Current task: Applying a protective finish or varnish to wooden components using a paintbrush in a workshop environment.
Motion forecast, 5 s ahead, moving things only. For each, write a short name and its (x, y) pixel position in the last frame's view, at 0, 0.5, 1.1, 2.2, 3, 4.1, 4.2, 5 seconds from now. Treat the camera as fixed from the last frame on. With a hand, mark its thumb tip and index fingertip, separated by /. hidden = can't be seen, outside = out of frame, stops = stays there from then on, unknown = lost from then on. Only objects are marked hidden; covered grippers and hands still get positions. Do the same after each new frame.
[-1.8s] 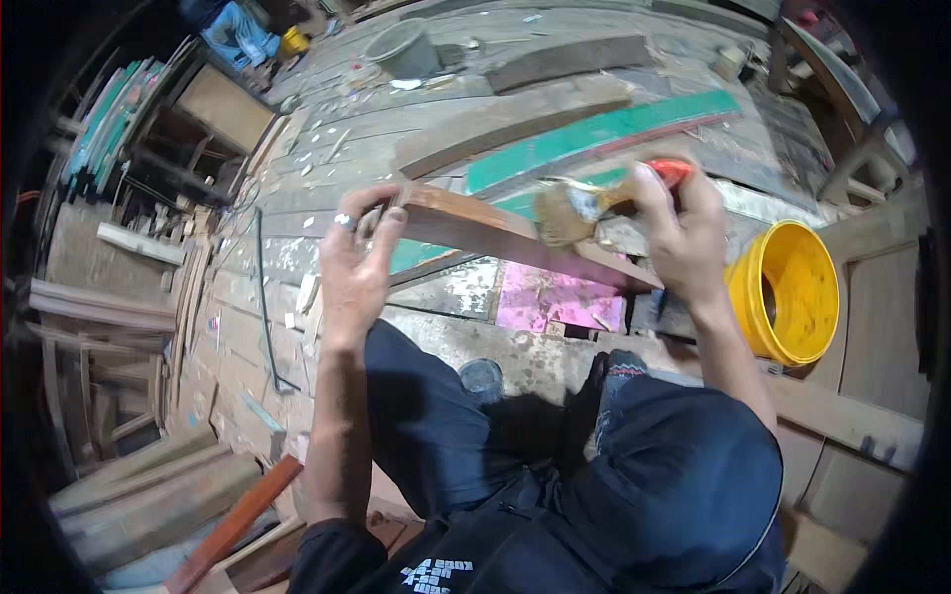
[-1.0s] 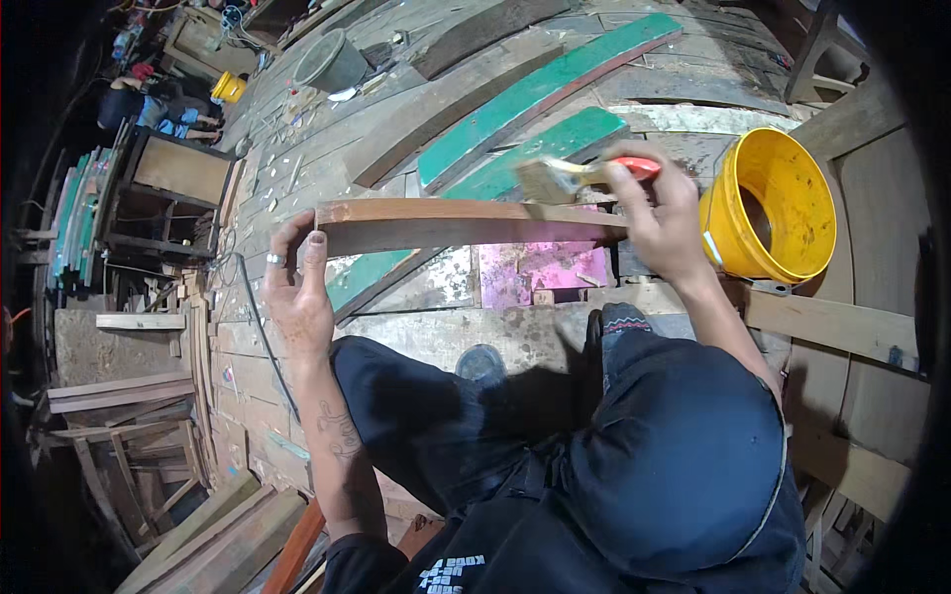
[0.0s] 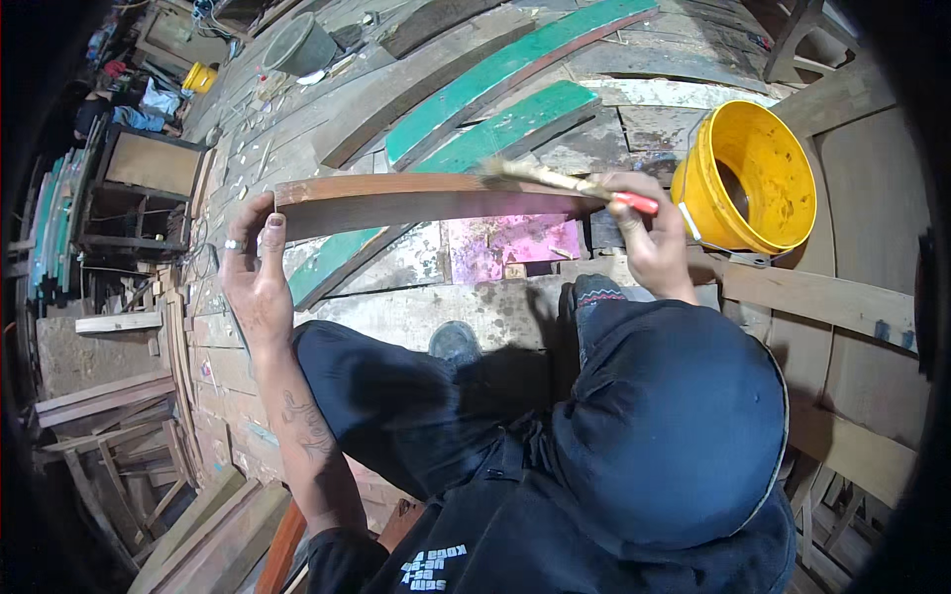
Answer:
brown wooden plank: (423, 199) (421, 201) (422, 197) (435, 197) (436, 195) (441, 196) (435, 192) (394, 193)
paintbrush with red-tipped handle: (562, 181) (543, 208) (568, 194) (606, 186) (622, 184) (632, 188) (591, 177) (300, 127)
right hand: (615, 205)/(612, 182) (600, 228)/(596, 209) (619, 208)/(614, 193) (638, 197)/(636, 184) (646, 186)/(646, 177) (646, 185)/(646, 178) (612, 178)/(614, 167) (341, 86)/(334, 81)

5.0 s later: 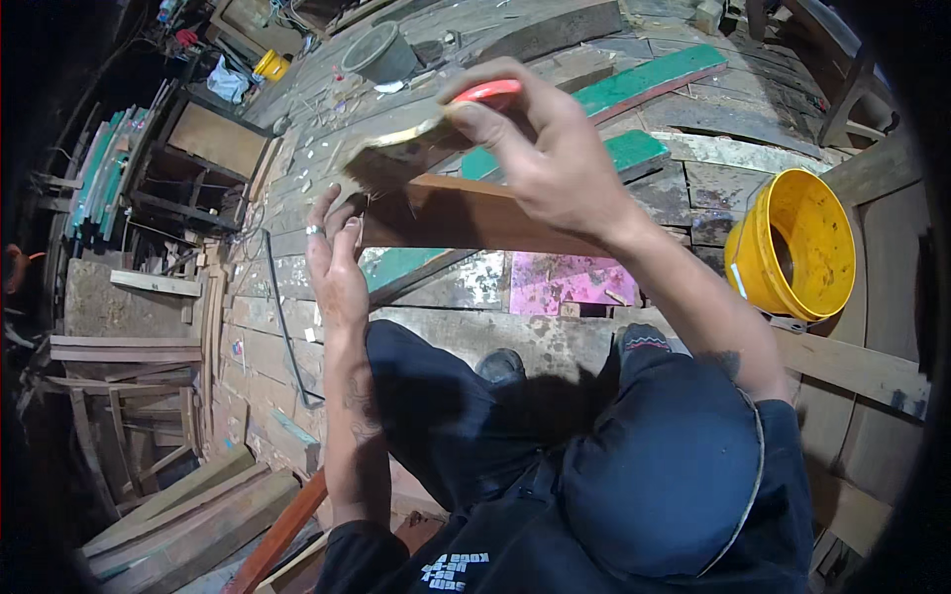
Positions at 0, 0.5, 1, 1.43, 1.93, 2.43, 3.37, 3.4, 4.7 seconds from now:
brown wooden plank: (483, 217) (514, 221) (516, 223) (513, 227) (548, 223) (486, 217) (454, 200) (461, 193) hidden
paintbrush with red-tipped handle: (423, 138) (636, 205) (693, 235) (691, 188) (819, 225) (837, 247) (801, 259) (802, 261) (799, 245)
left hand: (354, 217)/(341, 186) (363, 211)/(358, 186) (361, 214)/(361, 191) (366, 212)/(360, 186) (411, 185)/(424, 156) (338, 166)/(417, 108) (366, 126)/(342, 73) (364, 124)/(341, 70) unknown
right hand: (473, 109)/(462, 102) (684, 192)/(674, 194) (712, 226)/(714, 226) (742, 194)/(734, 186) (859, 257)/(853, 248) (876, 284)/(868, 274) (803, 243)/(804, 240) (804, 245)/(805, 242) (788, 242)/(791, 237)

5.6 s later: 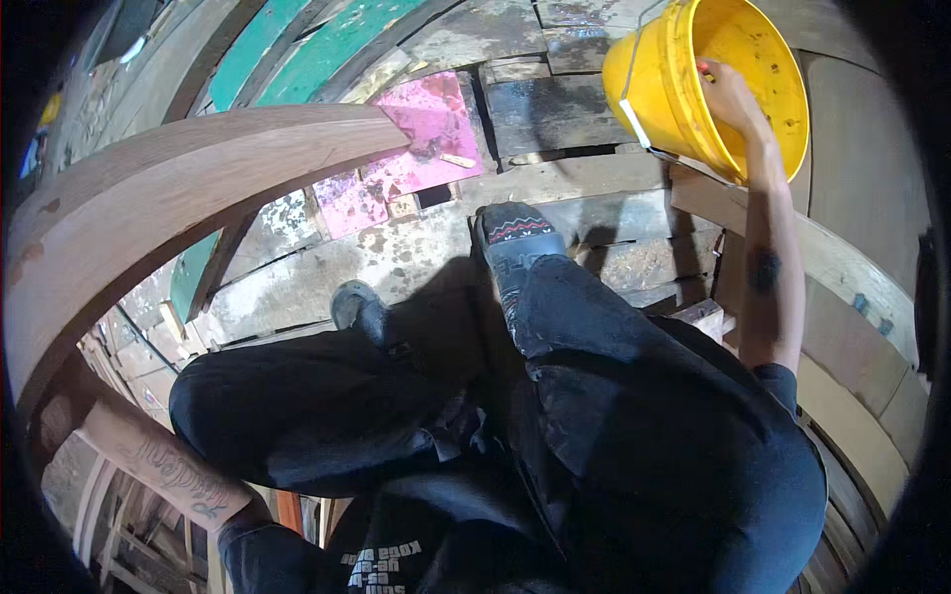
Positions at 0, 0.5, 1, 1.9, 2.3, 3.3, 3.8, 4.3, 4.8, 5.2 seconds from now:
brown wooden plank: hidden (185, 187) (187, 183) (173, 177) hidden hidden (150, 209) (134, 250) (84, 334) (81, 347)
paintbrush with red-tipped handle: (703, 68) (707, 69) (708, 72) hidden hidden (720, 69) (713, 58) (746, 61) (753, 51) hidden
right hand: (690, 68)/(691, 61) (690, 68)/(692, 62) (691, 68)/(691, 62) (694, 66)/(685, 63) (699, 67)/(690, 68) (705, 66)/(703, 59) (702, 56)/(701, 49) (786, 67)/(777, 66) (795, 63)/(787, 57) unknown

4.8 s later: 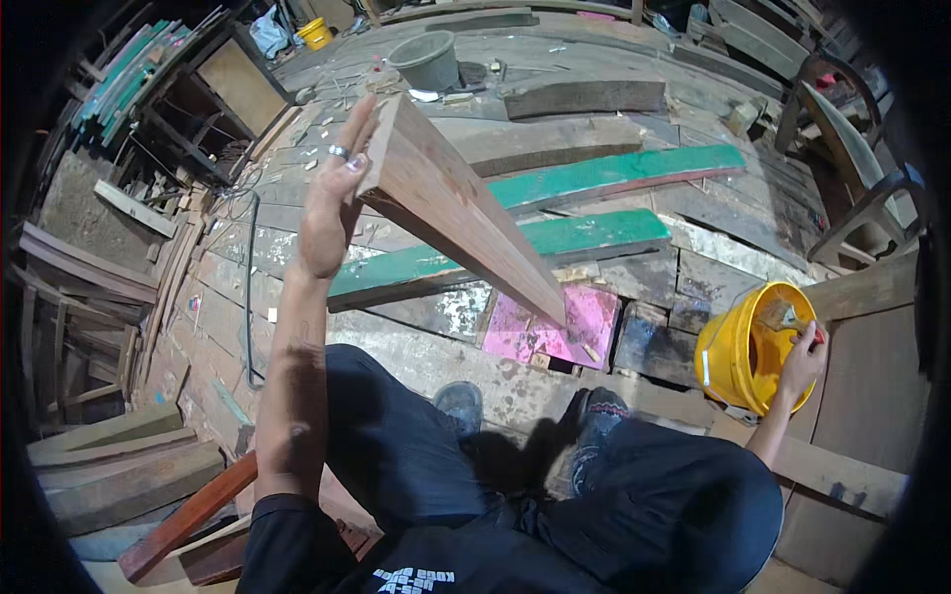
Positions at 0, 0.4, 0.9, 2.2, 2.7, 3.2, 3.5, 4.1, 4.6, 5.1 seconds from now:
brown wooden plank: (461, 215) (462, 216) (465, 227) (443, 239) (436, 249) (441, 245) (438, 245) (436, 249) (442, 225) (420, 224)
paintbrush with red-tipped handle: (791, 319) (761, 148) (465, 96) (562, 237) (592, 287) (589, 269) (585, 273) (585, 289) (611, 291) (588, 289)
left hand: (355, 158)/(372, 101) (369, 157)/(389, 105) (352, 165)/(370, 113) (268, 176)/(307, 155) (263, 185)/(282, 153) (259, 175)/(309, 154) (251, 177)/(300, 155) (251, 184)/(290, 166) (224, 156)/(260, 145) (244, 163)/(287, 149)
right hand: (814, 323)/(812, 321) (833, 139)/(817, 132) outside/(504, 19) (589, 217)/(579, 222) (624, 282)/(616, 285) (614, 262)/(610, 262) (607, 269)/(605, 268) (603, 285)/(605, 287) (623, 277)/(619, 282) (616, 278)/(609, 280)

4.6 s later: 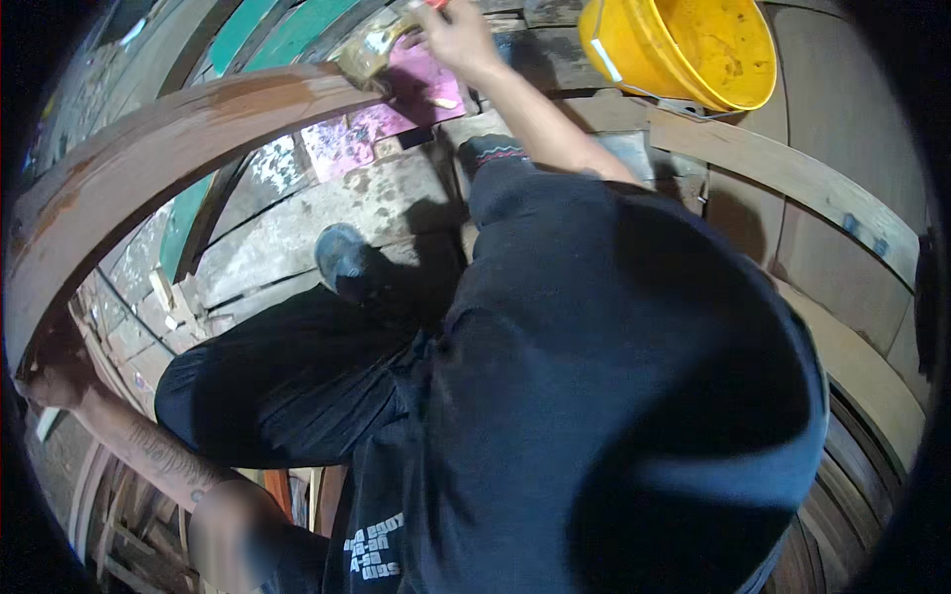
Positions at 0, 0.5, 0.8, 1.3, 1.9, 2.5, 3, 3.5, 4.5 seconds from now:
brown wooden plank: (171, 148) (123, 200) (129, 199) (127, 202) (142, 195) (143, 194) (144, 190) (136, 197) (123, 211)
paintbrush with red-tipped handle: (386, 39) (344, 59) (358, 64) (280, 78) (388, 59) (312, 52) (251, 59) (342, 76) (308, 96)
right hand: (387, 16)/(392, 23) (367, 23)/(367, 31) (397, 26)/(390, 35) (296, 39)/(302, 42) (407, 31)/(407, 39) (346, 3)/(339, 17) (256, 27)/(268, 29) (374, 37)/(368, 47) (356, 72)/(338, 60)

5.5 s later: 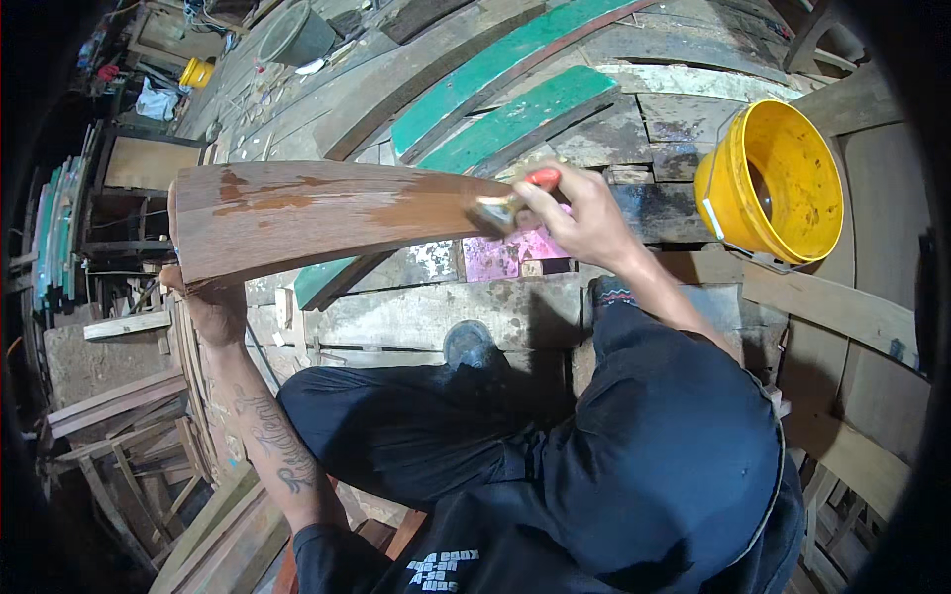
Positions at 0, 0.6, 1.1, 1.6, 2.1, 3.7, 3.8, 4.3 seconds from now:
brown wooden plank: (349, 211) (347, 215) (354, 208) (343, 212) (337, 214) (309, 210) (324, 219) (300, 208)
paintbrush with red-tipped handle: (508, 202) (517, 166) (278, 92) (484, 153) (244, 124) (150, 131) (173, 240) (253, 337)
left hand: (156, 281)/(194, 215) (156, 288)/(192, 222) (158, 276)/(191, 208) (160, 268)/(183, 200) (165, 260)/(184, 202) (190, 231)/(206, 167) (192, 233)/(207, 173) (198, 228)/(226, 184)
right hand: (533, 184)/(530, 182) (538, 131)/(539, 141) (326, 4)/(323, 42) (495, 101)/(492, 116) (297, 64)/(287, 68) (161, 145)/(167, 120) (204, 241)/(177, 206) (291, 344)/(244, 314)

